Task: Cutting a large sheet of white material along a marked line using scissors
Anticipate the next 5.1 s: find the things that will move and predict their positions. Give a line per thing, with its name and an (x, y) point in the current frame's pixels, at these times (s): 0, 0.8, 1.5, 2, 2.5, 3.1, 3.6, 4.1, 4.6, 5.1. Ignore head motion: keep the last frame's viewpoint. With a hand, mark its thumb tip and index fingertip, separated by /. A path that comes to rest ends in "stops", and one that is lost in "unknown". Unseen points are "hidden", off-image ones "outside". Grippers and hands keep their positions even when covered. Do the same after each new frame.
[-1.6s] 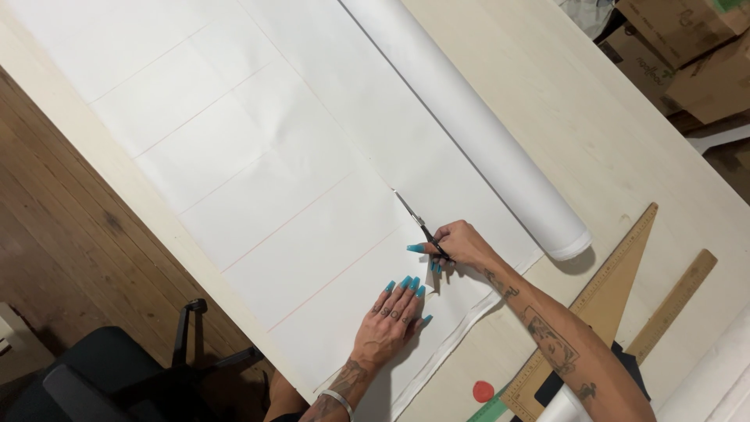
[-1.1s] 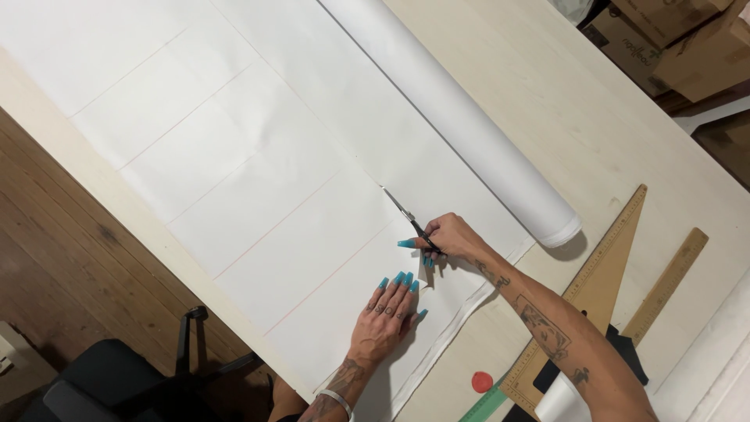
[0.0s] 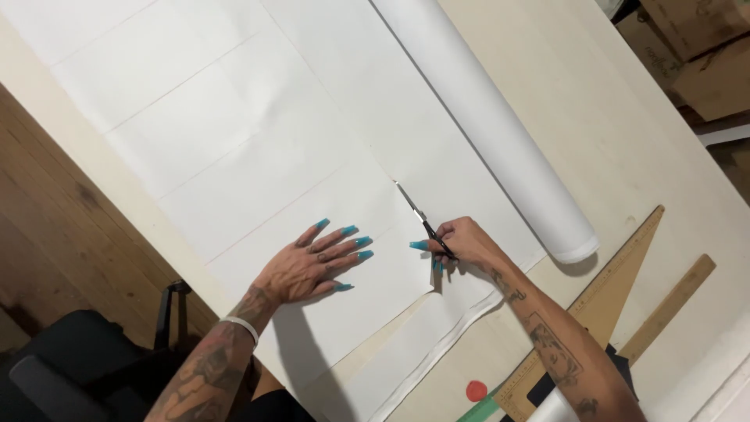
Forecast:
black-handled scissors: (424, 220) (414, 204) (407, 186) (395, 171) (383, 160) (370, 143) (363, 135) (355, 126) (344, 114) (333, 101)
white fabric sheet with red lines: (258, 158) (260, 133) (250, 117) (245, 121) (238, 119) (236, 118) (234, 118) (233, 119) (227, 117) (225, 111)
left hand: (349, 287)/(369, 253) (342, 271)/(363, 239) (342, 267)/(362, 234) (341, 267)/(360, 233) (337, 264)/(357, 231) (334, 263)/(354, 231) (332, 263)/(352, 233) (331, 263)/(350, 233) (329, 263)/(348, 232) (326, 261)/(345, 228)
right hand: (419, 248)/(433, 251) (409, 231)/(423, 234) (402, 213)/(420, 217) (392, 198)/(407, 203) (376, 183)/(395, 191) (363, 167)/(385, 177) (355, 158)/(378, 168) (349, 149)/(372, 158) (338, 136)/(360, 148) (324, 123)/(350, 134)

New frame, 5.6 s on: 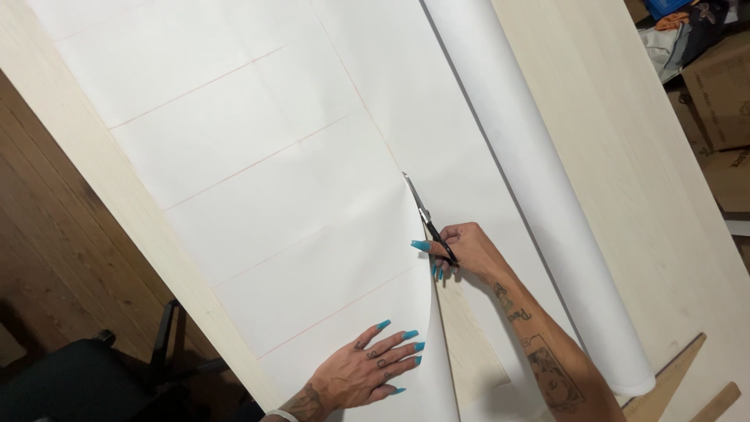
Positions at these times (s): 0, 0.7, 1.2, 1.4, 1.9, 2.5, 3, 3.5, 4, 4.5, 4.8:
black-handled scissors: (427, 218) (418, 205) (417, 213) (417, 207) (418, 198) (415, 189) (408, 176) (399, 158) (394, 145) (387, 128) (382, 120)
white fabric sheet with red lines: (293, 193) (290, 187) (288, 190) (277, 167) (292, 130) (296, 149) (289, 151) (282, 145) stops
left hand: (396, 392)/(419, 360) (395, 394)/(417, 363) (396, 413)/(417, 374) (373, 396)/(406, 370) (259, 232)/(279, 185) (246, 254)/(271, 204) (243, 260)/(268, 213) (240, 259)/(266, 213) stops
right hand: (420, 244)/(437, 255) (412, 229)/(429, 243) (414, 237)/(429, 253) (413, 231)/(425, 247) (421, 226)/(429, 231) (408, 217)/(426, 226) (400, 206)/(425, 215) (390, 188)/(417, 197) (387, 172)/(406, 184) (379, 157)/(403, 167) (375, 147)/(393, 160)

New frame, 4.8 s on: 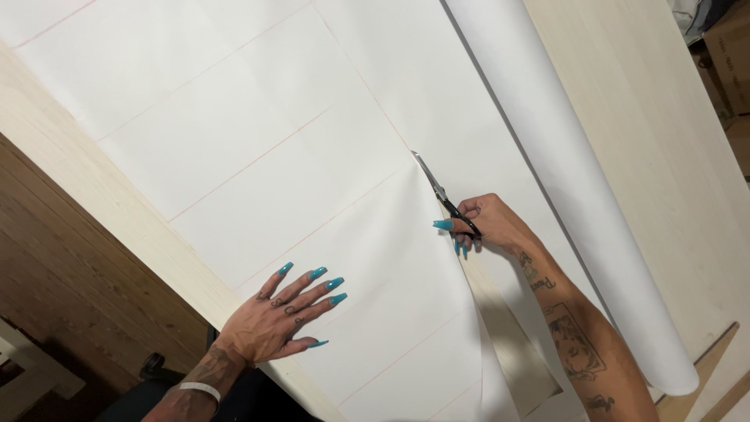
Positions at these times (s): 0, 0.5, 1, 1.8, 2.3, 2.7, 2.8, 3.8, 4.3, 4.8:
black-handled scissors: (441, 193) (434, 184) (425, 173) (412, 151) (403, 139) (396, 134) (396, 132) (383, 116) (378, 105) (373, 91)
white fabric sheet with red lines: (337, 223) (336, 219) (333, 220) (332, 222) (330, 222) (328, 220) (329, 220) (327, 219) (321, 215) (298, 191)
left hand: (318, 344)/(338, 297) (318, 342)/(335, 298) (315, 341)/(334, 296) (312, 340)/(331, 294) (311, 339)/(329, 293) (311, 340)/(328, 293) (310, 341)/(327, 294) (309, 342)/(325, 294) (306, 339)/(322, 288) (192, 229)/(188, 170)
right hand: (438, 223)/(456, 232) (431, 214)/(451, 224) (421, 202)/(441, 212) (408, 182)/(429, 194) (399, 169)/(420, 183) (393, 165)/(416, 179) (391, 163)/(416, 175) (377, 146)/(401, 163) (371, 133)/(398, 146) (368, 124)/(396, 133)

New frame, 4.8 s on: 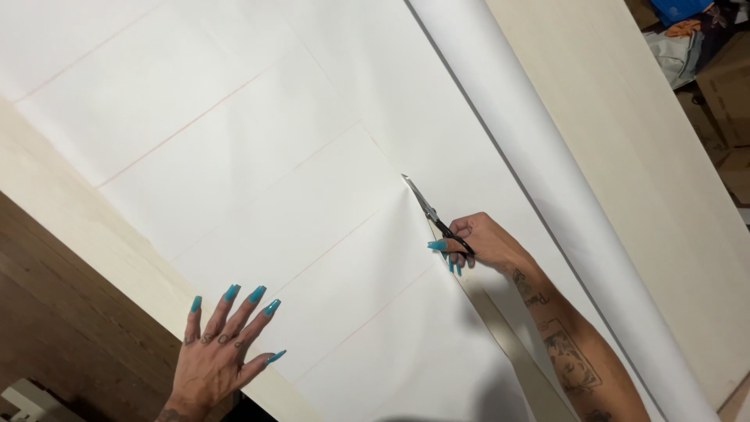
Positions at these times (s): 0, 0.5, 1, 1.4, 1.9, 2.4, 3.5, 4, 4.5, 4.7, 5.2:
black-handled scissors: (431, 215) (425, 203) (413, 189) (405, 180) (398, 172) (393, 166) (374, 141) (364, 129) (359, 122) (355, 117) (344, 105)
white fabric sheet with red lines: (369, 311) (363, 300) (361, 302) (359, 301) (354, 303) (354, 302) (348, 290) (340, 284) (337, 280) (335, 277) (332, 277)
left hand: (277, 354)/(275, 305) (274, 344)/(272, 297) (273, 344)/(269, 296) (270, 344)/(267, 296) (269, 343)/(264, 296) (268, 346)/(264, 298) (267, 343)/(260, 293) (264, 340)/(256, 289) (261, 340)/(253, 291) stops
right hand: (429, 245)/(454, 252) (422, 236)/(446, 242) (411, 222)/(436, 228) (403, 212)/(433, 217) (398, 203)/(420, 211) (396, 197)/(418, 203) (370, 170)/(398, 179) (360, 157)/(390, 166) (361, 150)/(380, 159) (353, 144)/(376, 156) (336, 133)/(366, 145)

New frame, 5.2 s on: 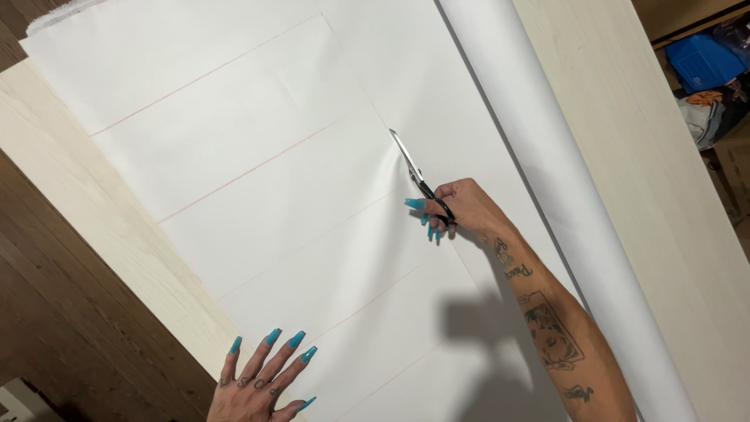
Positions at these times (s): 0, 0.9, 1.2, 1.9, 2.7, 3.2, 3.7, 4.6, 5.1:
black-handled scissors: (417, 177) (410, 162) (405, 171) (405, 148) (395, 127) (386, 113) (373, 91) (356, 58) (349, 43)
white fabric sheet with red lines: (387, 342) (390, 344) (383, 358) (310, 263) (302, 234) (300, 228) (300, 228) (300, 212) (300, 204)
left hand: (309, 401)/(308, 351) (308, 404)/(309, 353) (305, 416)/(306, 366) (177, 248)/(193, 190) (185, 227)/(197, 176) (181, 228)/(193, 177) (179, 231)/(190, 181) (173, 226)/(183, 174) (175, 221)/(181, 168)
right hand: (407, 203)/(433, 216) (403, 185)/(421, 204) (398, 194)/(413, 211) (400, 180)/(422, 191) (392, 161)/(411, 167) (389, 148)/(403, 155) (367, 124)/(389, 136) (346, 88)/(374, 107) (338, 72)/(364, 88)

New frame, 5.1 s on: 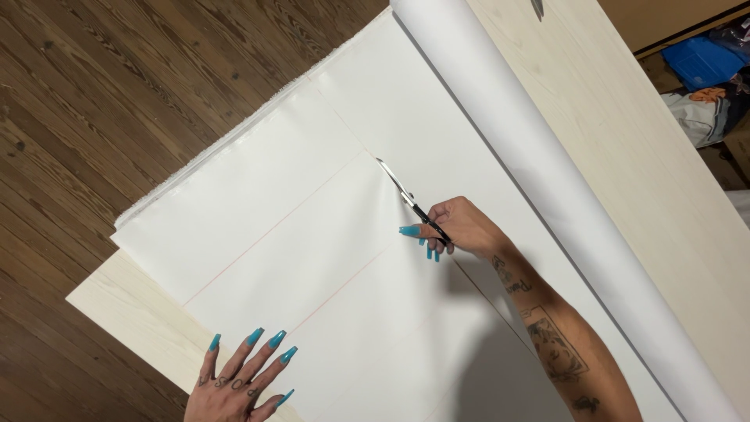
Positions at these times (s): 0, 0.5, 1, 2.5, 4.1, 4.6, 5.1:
black-handled scissors: (410, 200) (397, 184) (389, 175) (352, 132) hidden outside outside
white fabric sheet with red lines: (393, 358) (394, 352) (394, 348) (399, 334) (438, 354) stops
left hand: (288, 394)/(290, 352) (287, 393)/(288, 351) (286, 391)/(289, 349) (289, 397)/(279, 339) outside/(288, 393) unknown
right hand: (406, 230)/(430, 239) (390, 214)/(420, 225) (382, 204)/(412, 213) (348, 160)/(372, 171) unknown

